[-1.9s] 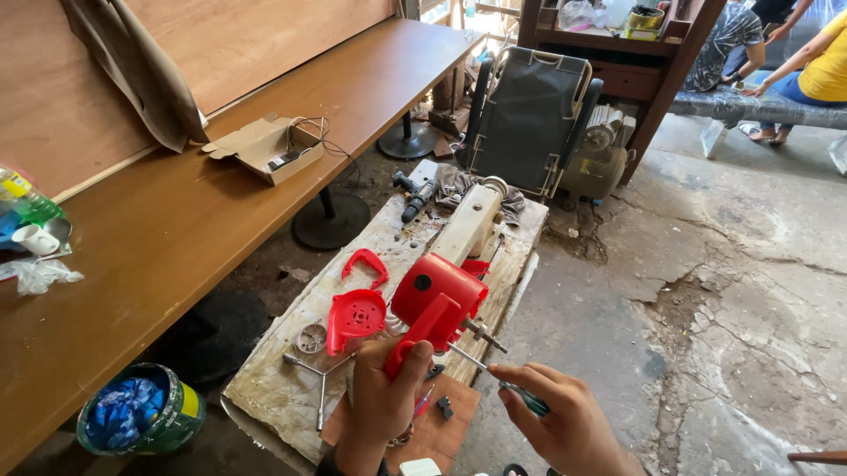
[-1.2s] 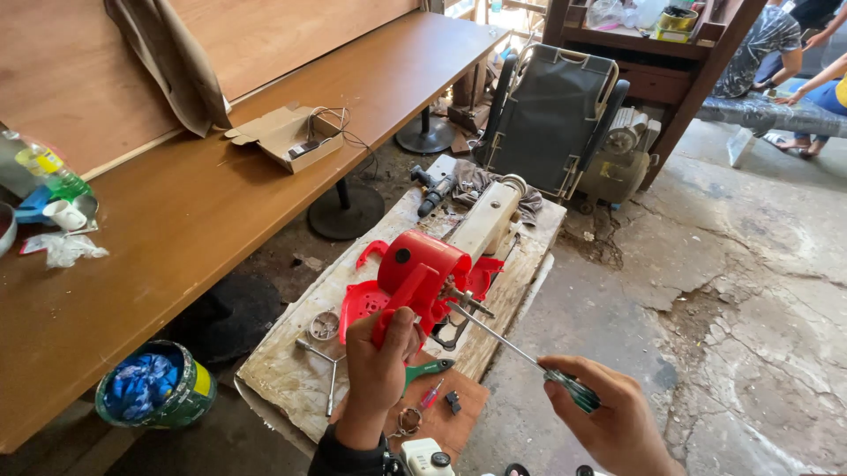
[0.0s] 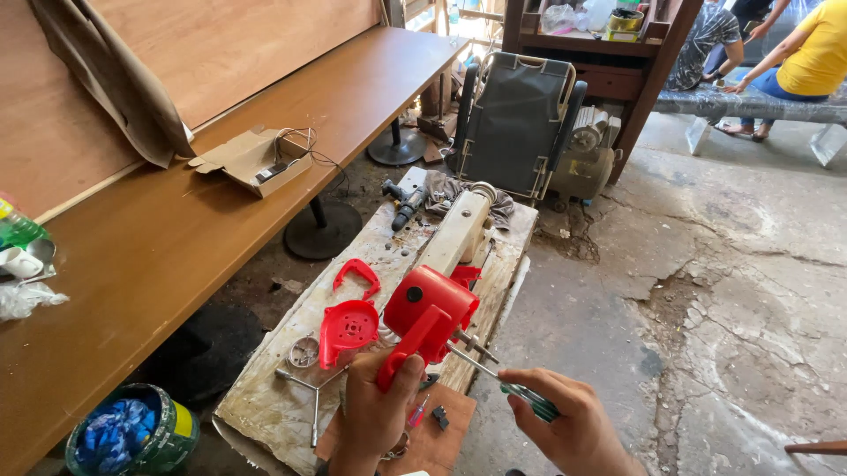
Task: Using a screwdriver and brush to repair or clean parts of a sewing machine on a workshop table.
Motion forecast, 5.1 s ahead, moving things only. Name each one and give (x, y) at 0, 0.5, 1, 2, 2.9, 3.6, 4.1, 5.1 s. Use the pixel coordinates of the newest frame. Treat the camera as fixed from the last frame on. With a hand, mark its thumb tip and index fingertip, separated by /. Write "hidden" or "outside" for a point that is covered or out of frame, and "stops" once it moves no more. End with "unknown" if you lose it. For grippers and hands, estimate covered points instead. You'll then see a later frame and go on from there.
red plastic motor housing with handle: (429, 313) (381, 297) (390, 298) (407, 303) (390, 303) (422, 312) (431, 305) (424, 313)
green-handled screwdriver: (500, 379) (513, 376) (506, 375) (499, 373) (509, 353) (513, 345) (515, 346) (498, 358)
left hand: (416, 355)/(420, 383) (371, 330)/(373, 367) (380, 335)/(385, 369) (391, 343)/(400, 371) (354, 319)/(368, 336) (411, 336)/(403, 352) (407, 345)/(418, 348) (419, 339)/(417, 350)
right hand: (511, 402)/(504, 376) (536, 402)/(527, 375) (526, 400)/(515, 374) (515, 398)/(504, 372) (525, 375)/(525, 351) (518, 361)/(520, 337) (522, 361)/(524, 343) (504, 375)/(496, 353)

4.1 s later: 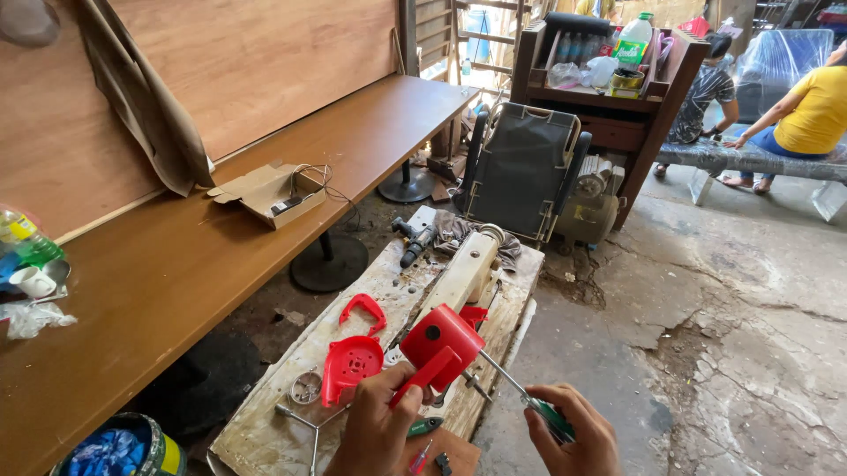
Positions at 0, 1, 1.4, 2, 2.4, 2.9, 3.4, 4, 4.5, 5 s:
red plastic motor housing with handle: (441, 348) (434, 356) (419, 357) (412, 357) (416, 356) (422, 358) (431, 358) (436, 358) (431, 356) (425, 354)
green-handled screwdriver: (524, 394) (506, 406) (502, 394) (489, 395) (497, 392) (496, 398) (506, 398) (505, 405) stops
left hand: (416, 388)/(427, 392) (428, 383)/(426, 395) (404, 380)/(398, 402) (400, 383)/(392, 405) (403, 383)/(396, 402) (411, 387)/(408, 405) (423, 390)/(418, 407) (424, 386)/(425, 403) (419, 385)/(418, 400) (412, 378)/(409, 404)
right hand: (531, 411)/(533, 391) (513, 425)/(505, 400) (513, 415)/(507, 385) (497, 418)/(488, 388) (506, 416)/(496, 381) (501, 422)/(493, 385) (512, 418)/(505, 387) (511, 427)/(505, 400) (520, 433)/(508, 405) (517, 435)/(507, 407)

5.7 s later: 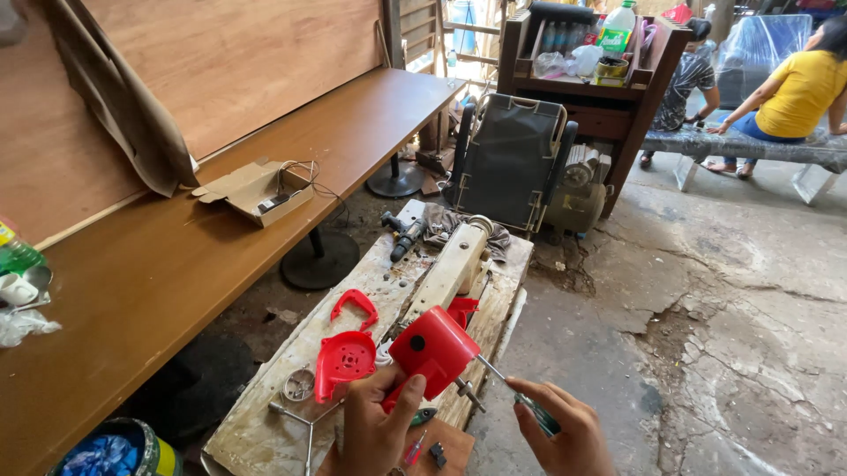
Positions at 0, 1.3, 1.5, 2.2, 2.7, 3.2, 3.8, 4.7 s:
green-handled screwdriver: (512, 387) (508, 396) (505, 400) (506, 394) (504, 399) (496, 412) (506, 397) (500, 391)
right hand: (517, 409)/(513, 380) (513, 417)/(505, 388) (510, 422)/(501, 393) (512, 414)/(503, 385) (508, 421)/(500, 388) (506, 432)/(493, 398) (515, 419)/(508, 392) (505, 409)/(499, 382)

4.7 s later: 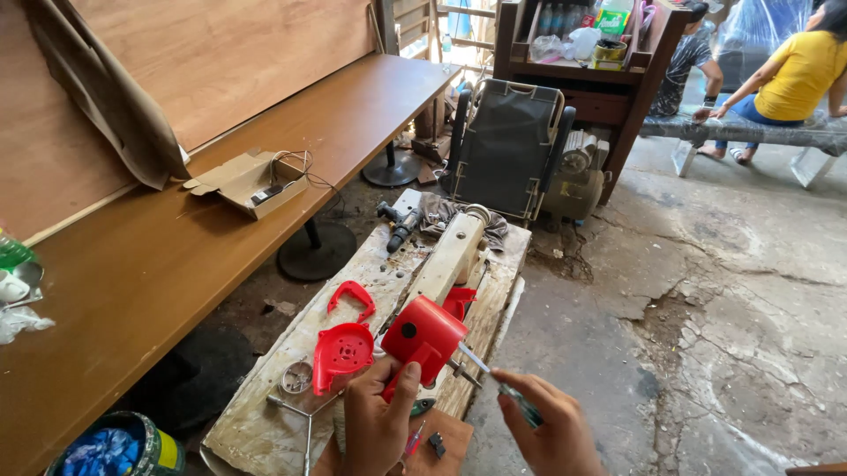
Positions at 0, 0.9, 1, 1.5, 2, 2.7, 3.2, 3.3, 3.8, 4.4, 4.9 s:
red plastic motor housing with handle: (422, 340) (416, 339) (415, 338) (404, 335) (412, 340) (424, 348) (423, 346) (423, 346) (415, 342) stops
left hand: (413, 365)/(415, 384) (404, 364)/(404, 387) (402, 363)/(402, 389) (390, 360)/(394, 385) (394, 366)/(397, 391) (407, 374)/(413, 389) (408, 371)/(412, 388) (408, 371)/(411, 390) (400, 367)/(405, 388) (395, 366)/(398, 392) (391, 365)/(396, 387)
right hand: (503, 398)/(496, 372) (506, 397)/(500, 370) (508, 398)/(500, 367) (509, 410)/(499, 378) (509, 410)/(500, 378) (505, 411)/(499, 383) (504, 408)/(499, 380) (504, 410)/(498, 376) (509, 405)/(505, 378) (513, 405)/(509, 378) (526, 413)/(515, 371)

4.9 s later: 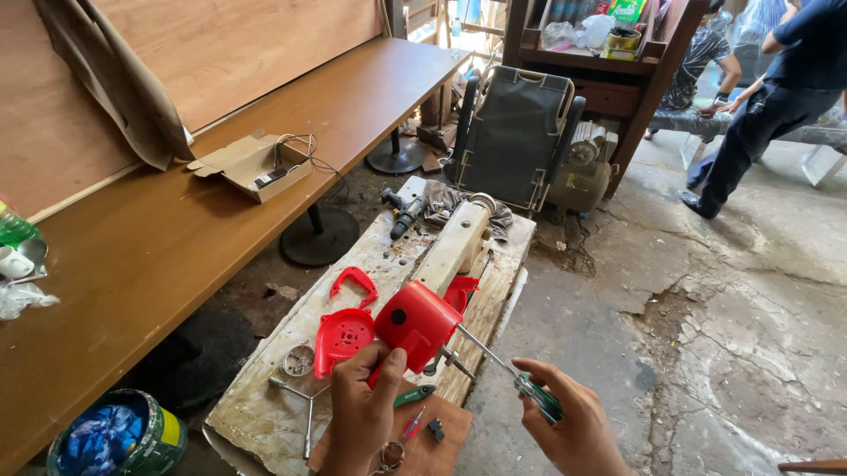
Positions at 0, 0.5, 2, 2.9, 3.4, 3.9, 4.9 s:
red plastic motor housing with handle: (416, 325) (411, 326) (440, 329) (460, 338) (410, 356) (388, 361) (396, 364)
green-handled screwdriver: (512, 372) (510, 372) (524, 374) (547, 409) (498, 429) (476, 427) (488, 431)
left hand: (397, 351)/(401, 373) (394, 349)/(401, 371) (426, 351)/(426, 374) (441, 357)/(436, 377) (389, 378)/(393, 399) (365, 382)/(362, 403) (374, 385)/(381, 406)
right hand: (529, 402)/(521, 361) (528, 403)/(522, 366) (534, 394)/(532, 365) (551, 440)/(563, 410) (502, 462)/(514, 429) (481, 462)/(492, 427) (492, 467)/(504, 431)

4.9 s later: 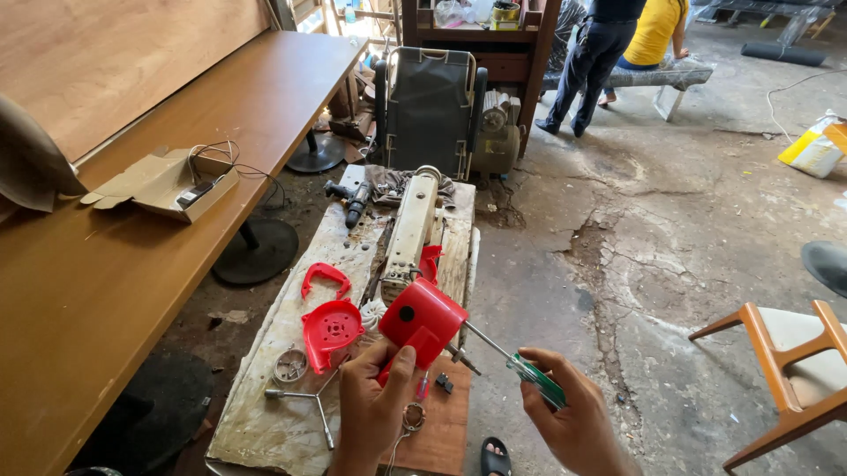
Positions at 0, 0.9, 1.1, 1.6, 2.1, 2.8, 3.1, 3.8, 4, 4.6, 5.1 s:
red plastic motor housing with handle: (421, 324) (423, 327) (422, 332) (415, 316) (416, 295) (405, 289) (404, 288) (426, 289) (432, 286) (441, 291) (450, 296)
green-handled screwdriver: (512, 360) (515, 364) (511, 366) (503, 348) (503, 321) (511, 312) (518, 309) (526, 309) (533, 306) (529, 319) (528, 323)
left hand: (408, 347)/(416, 367) (413, 353)/(419, 371) (414, 362)/(417, 376) (409, 345)/(411, 364) (413, 321)/(414, 343) (393, 315)/(397, 344) (389, 315)/(397, 341) (413, 315)/(417, 343) (418, 310)/(419, 341) (431, 315)/(435, 342) (452, 324)/(443, 350)
right hand: (525, 387)/(525, 355) (528, 389)/(526, 359) (521, 391)/(520, 358) (517, 370)/(513, 339) (517, 341)/(507, 310) (530, 335)/(526, 310) (544, 333)/(540, 307) (548, 333)/(547, 306) (554, 332)/(555, 304) (545, 342)/(536, 310) (535, 342)/(528, 317)

